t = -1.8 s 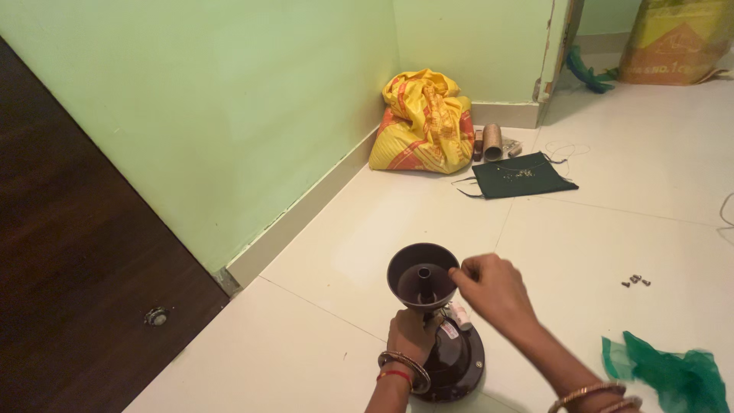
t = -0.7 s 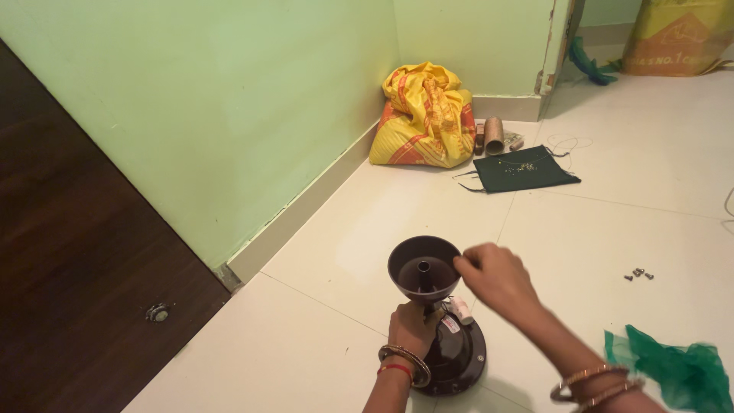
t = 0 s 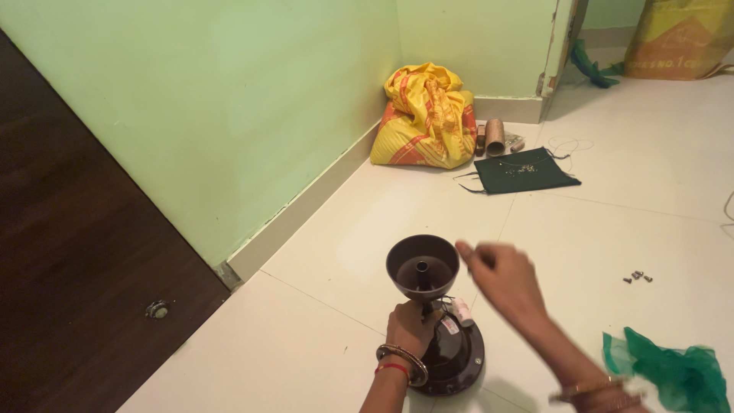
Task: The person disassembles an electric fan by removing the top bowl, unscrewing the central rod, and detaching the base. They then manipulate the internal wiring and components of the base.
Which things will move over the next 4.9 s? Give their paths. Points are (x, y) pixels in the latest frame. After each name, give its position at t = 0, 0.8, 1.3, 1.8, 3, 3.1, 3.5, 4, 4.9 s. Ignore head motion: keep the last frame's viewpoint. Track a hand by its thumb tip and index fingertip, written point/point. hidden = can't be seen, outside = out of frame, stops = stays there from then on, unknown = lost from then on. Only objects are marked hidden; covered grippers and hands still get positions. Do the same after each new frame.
right hand: (459, 246)/(473, 275) (433, 238)/(448, 239) (448, 268)/(464, 288) (433, 240)/(449, 241) (444, 231)/(462, 242) (454, 244)/(478, 273) (452, 262)/(466, 283) (428, 236)/(440, 234) (449, 247)/(461, 255)

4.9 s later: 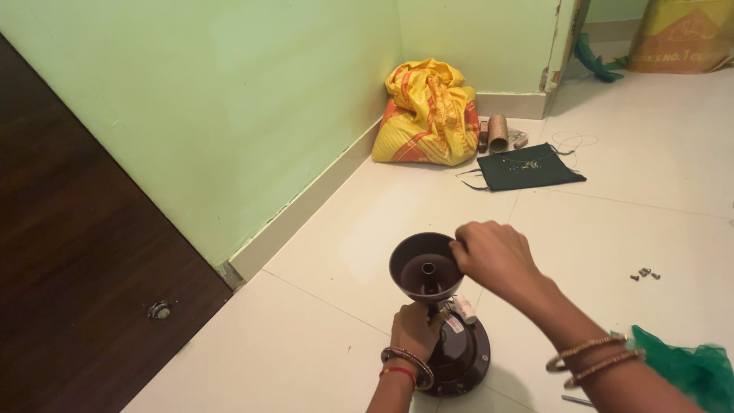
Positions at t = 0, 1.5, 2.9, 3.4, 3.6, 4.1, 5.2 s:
dark fan motor base with rod: (453, 353) (453, 354) (438, 351) stops
left hand: (445, 314)/(434, 314) (448, 313)/(434, 317) (391, 251)/(382, 240) (398, 252)/(390, 242) (398, 265)/(384, 254) (426, 226)/(429, 227) (401, 239)/(397, 228)
right hand: (453, 246)/(466, 253) (475, 259)/(462, 253) (424, 307)/(431, 306) (428, 306)/(436, 306) (426, 308)/(434, 309) (429, 307)/(439, 310) (426, 307)/(434, 306)

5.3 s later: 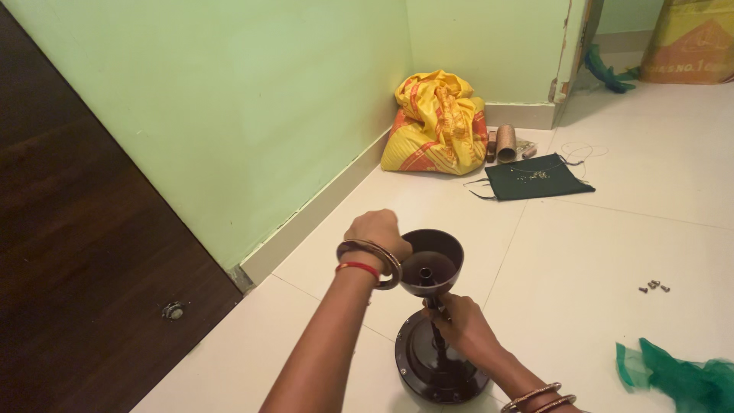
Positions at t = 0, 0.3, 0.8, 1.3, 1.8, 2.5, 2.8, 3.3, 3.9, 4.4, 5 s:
dark brown fan canopy bowl: (430, 263) (429, 261) (435, 264) (425, 263) (439, 260) (430, 259) (435, 258) (425, 253) (422, 252) (424, 257) (421, 251)
left hand: (399, 247)/(391, 237) (400, 243)/(396, 227) (422, 223)/(426, 224) (384, 249)/(376, 242) (415, 230)/(415, 222) (418, 230)/(423, 223) (415, 228)/(414, 221) (399, 239)/(393, 226) (394, 230)/(387, 220) (430, 227)/(444, 217) (382, 247)/(379, 246)

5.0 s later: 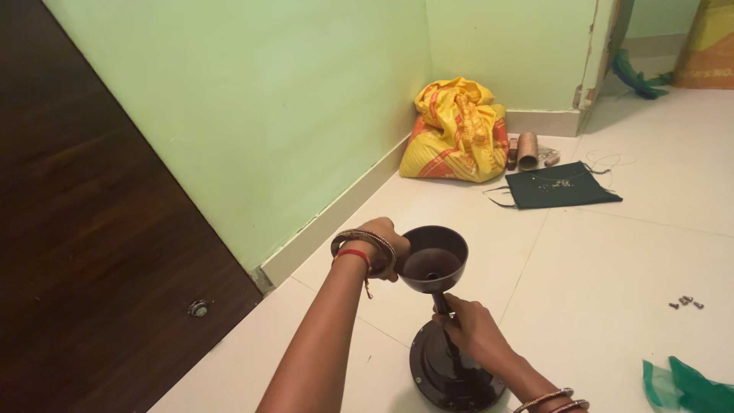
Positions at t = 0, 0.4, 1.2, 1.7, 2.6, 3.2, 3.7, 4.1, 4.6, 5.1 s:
dark brown fan canopy bowl: (432, 259) (442, 261) (424, 258) (437, 260) (435, 260) (393, 231) (355, 271) (185, 403) outside outside
dark fan motor base with rod: (456, 365) (453, 364) (455, 365) (452, 363) (454, 365) (450, 365) (449, 360) (420, 370) stops
left hand: (394, 255)/(391, 254) (454, 228)/(459, 233) (391, 269)/(384, 275) (455, 219)/(454, 222) (449, 222)/(461, 222) (355, 222)/(357, 225) (319, 272)/(321, 281) (151, 405)/(162, 400) outside outside
right hand: (434, 316)/(439, 313) (435, 313)/(440, 311) (434, 317)/(440, 316) (435, 313)/(439, 311) (436, 315)/(442, 313) (436, 316)/(439, 314) (426, 323)/(439, 290) (377, 359)/(387, 348) outside outside

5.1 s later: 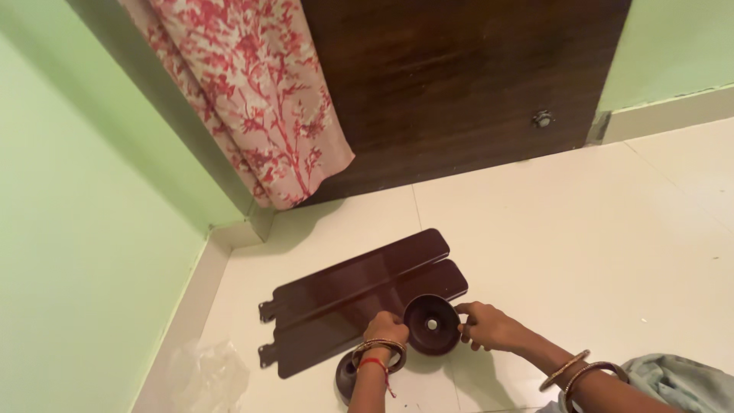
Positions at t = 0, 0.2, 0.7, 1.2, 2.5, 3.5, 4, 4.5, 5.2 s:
dark brown fan canopy bowl: (431, 325) (429, 331) (410, 340) (417, 346) hidden hidden hidden hidden hidden
left hand: (401, 329)/(402, 323) (402, 334)/(400, 328) (397, 336)/(385, 324) (433, 273)/(425, 257) outside outside outside outside outside
right hand: (463, 326)/(455, 312) (460, 332)/(453, 317) (445, 333)/(436, 312) (503, 292)/(492, 274) outside outside outside outside outside

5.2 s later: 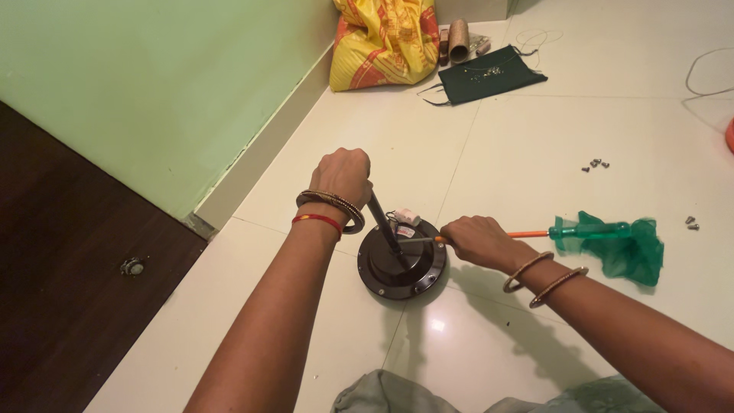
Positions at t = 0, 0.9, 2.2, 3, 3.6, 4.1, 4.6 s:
long screwdriver with green handle: (514, 235) (521, 246) (512, 231) (511, 250) (516, 259) (515, 233) (510, 227)
right hand: (454, 242)/(455, 245) (447, 231)/(445, 236) (450, 241)/(444, 238) (426, 247)/(440, 246) (432, 235)/(441, 240) (436, 242)/(439, 241) (431, 241)/(438, 241)

